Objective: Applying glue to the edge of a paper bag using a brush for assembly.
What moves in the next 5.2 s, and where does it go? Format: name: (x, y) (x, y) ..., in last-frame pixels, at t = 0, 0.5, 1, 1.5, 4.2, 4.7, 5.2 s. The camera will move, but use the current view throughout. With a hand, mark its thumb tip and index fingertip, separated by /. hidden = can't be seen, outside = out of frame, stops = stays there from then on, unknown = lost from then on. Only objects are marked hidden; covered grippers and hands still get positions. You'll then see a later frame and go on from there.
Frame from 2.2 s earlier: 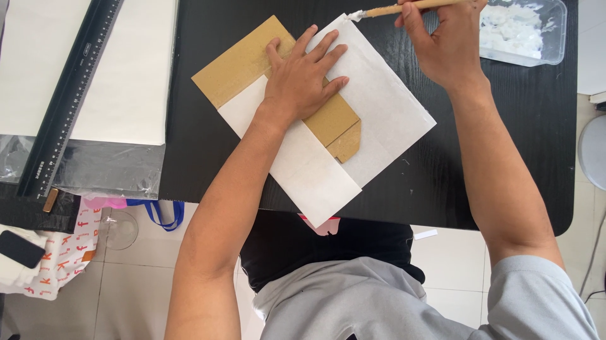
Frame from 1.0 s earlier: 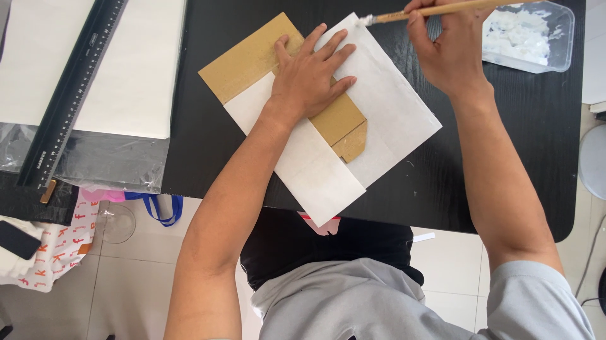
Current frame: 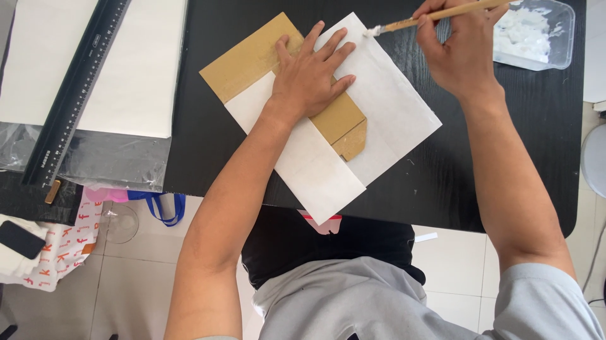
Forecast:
wooden glue brush: (456, 10) (474, 16) (458, 54) (461, 66) hidden (446, 16) (449, 17)
right hand: (424, 15)/(414, 21) (428, 17)/(420, 24) (413, 39)/(415, 40) (417, 55)/(417, 54) unknown

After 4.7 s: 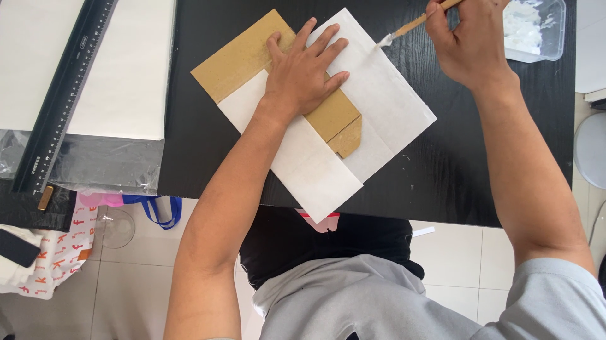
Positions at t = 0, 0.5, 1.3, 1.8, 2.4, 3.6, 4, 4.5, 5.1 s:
wooden glue brush: (437, 10) (441, 11) (446, 11) (455, 14) (491, 40) (488, 106) (514, 93) (475, 24) (473, 19)

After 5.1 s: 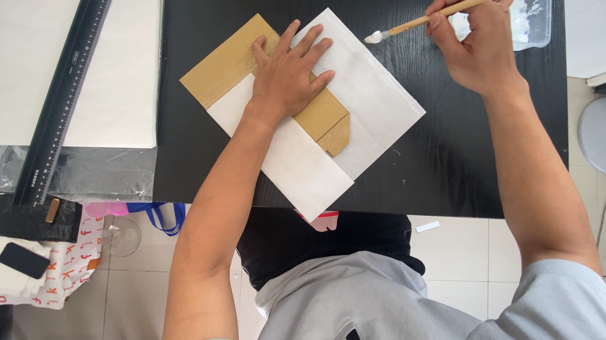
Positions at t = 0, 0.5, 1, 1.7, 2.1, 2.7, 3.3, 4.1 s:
wooden glue brush: (450, 10) (451, 20) (488, 35) (465, 108) (476, 120) (482, 87) (499, 83) (506, 89)
right hand: (432, 12)/(427, 25) (425, 25)/(426, 31) (441, 42)/(440, 42) (433, 96)/(436, 91) (443, 109)/(444, 105) (437, 77)/(428, 80) (457, 79)/(446, 83) (470, 83)/(458, 87)

